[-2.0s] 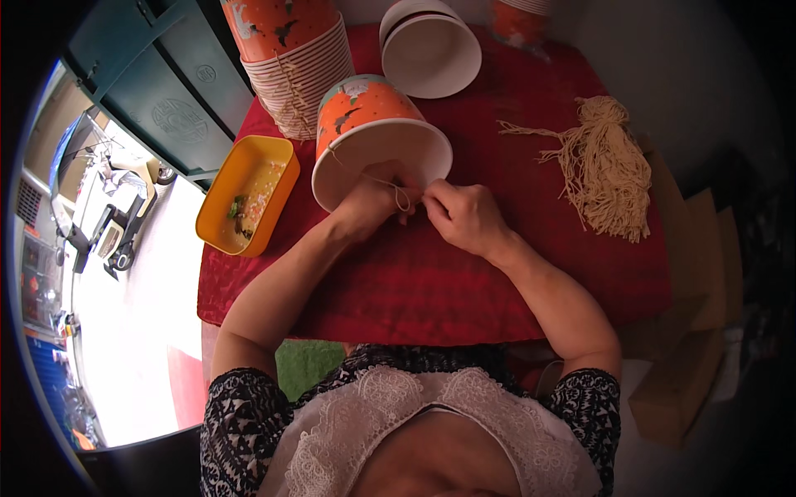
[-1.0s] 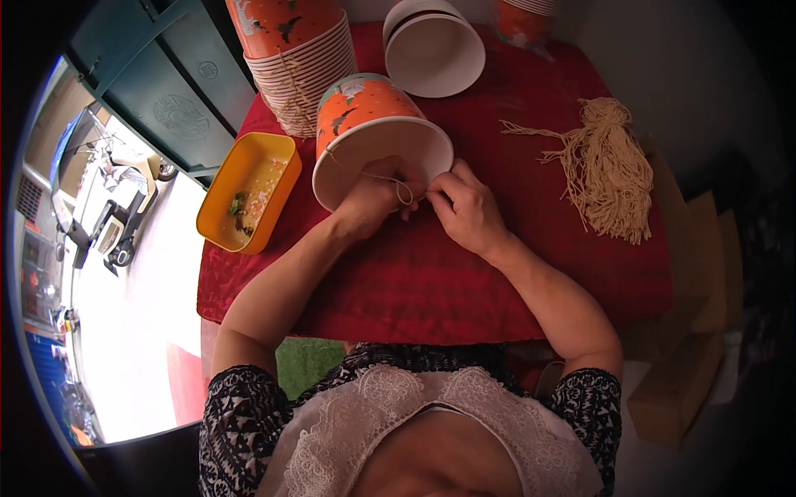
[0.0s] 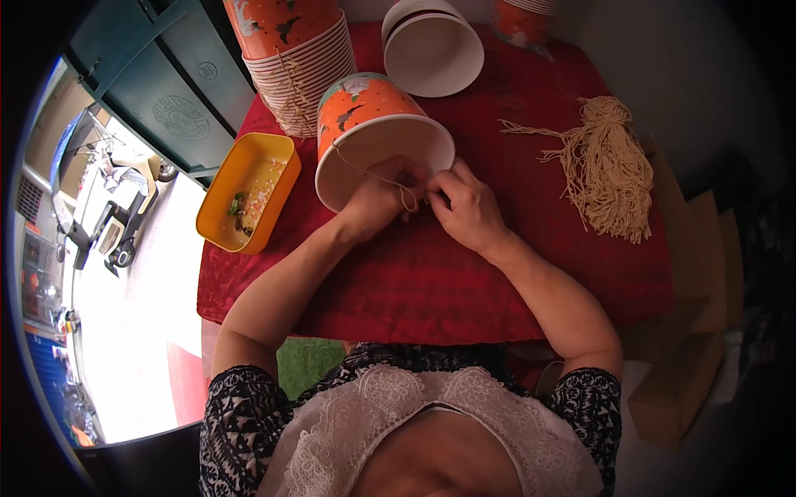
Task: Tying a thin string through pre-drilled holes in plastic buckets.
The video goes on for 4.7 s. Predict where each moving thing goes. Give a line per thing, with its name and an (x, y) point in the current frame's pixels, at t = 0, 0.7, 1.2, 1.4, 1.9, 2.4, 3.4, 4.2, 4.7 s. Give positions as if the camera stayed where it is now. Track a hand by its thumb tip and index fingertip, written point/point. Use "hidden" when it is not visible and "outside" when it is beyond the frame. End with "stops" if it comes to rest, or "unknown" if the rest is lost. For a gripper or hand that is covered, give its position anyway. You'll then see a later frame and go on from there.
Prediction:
thin beige string: (398, 185) (396, 180) (393, 182) (393, 181) (389, 173) (387, 170) (399, 182) (408, 175) (405, 179)
left hand: (425, 193)/(423, 184) (415, 193)/(419, 178) (420, 191)/(420, 176) (419, 197)/(420, 184) (422, 194)/(420, 184) (421, 190)/(418, 184) (401, 172)/(396, 173) (420, 177)/(415, 188) (415, 184)/(413, 183)
right hand: (432, 196)/(435, 188) (434, 194)/(438, 185) (442, 180)/(432, 168) (445, 186)/(431, 173) (442, 194)/(438, 186) (435, 193)/(440, 186) (431, 205)/(437, 210) (437, 199)/(439, 202) (437, 193)/(440, 195)

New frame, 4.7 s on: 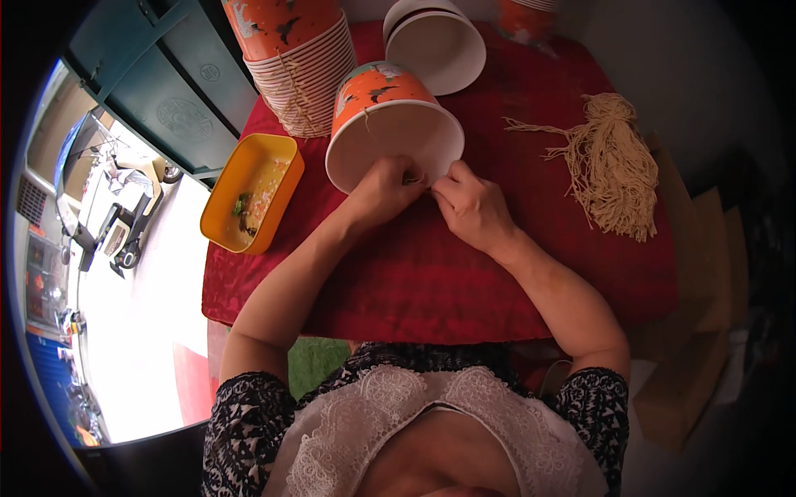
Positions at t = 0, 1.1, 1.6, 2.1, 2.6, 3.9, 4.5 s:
thin beige string: (408, 178) (405, 170) (405, 189) (411, 190) stops
right hand: (440, 192)/(443, 194) (466, 153)/(459, 165) (436, 202)/(440, 208) (440, 190)/(440, 183) (435, 197)/(431, 179) (437, 189)/(438, 184) (432, 186)/(434, 184)

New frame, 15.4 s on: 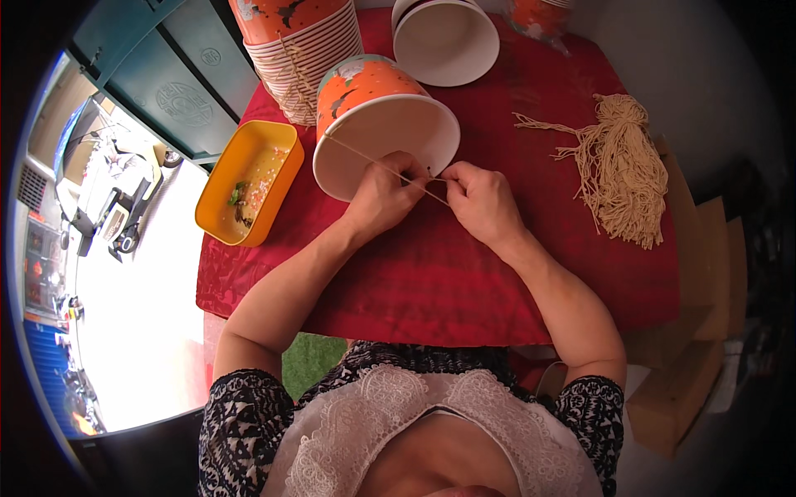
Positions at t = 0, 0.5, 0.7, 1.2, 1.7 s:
orange patterned bucket: (382, 116) (382, 119) (382, 115) (394, 120) (491, 1)
thin beige string: (412, 183) (413, 184) (413, 179) (417, 189) (469, 128)
left hand: (422, 182)/(420, 184) (421, 179)/(414, 183) (422, 175)/(413, 179) (424, 187)/(422, 185) (342, 45)/(359, 36)
right hand: (450, 179)/(447, 177) (458, 184)/(452, 183) (460, 178)/(451, 178) (451, 153)/(458, 178) (556, 73)/(545, 105)

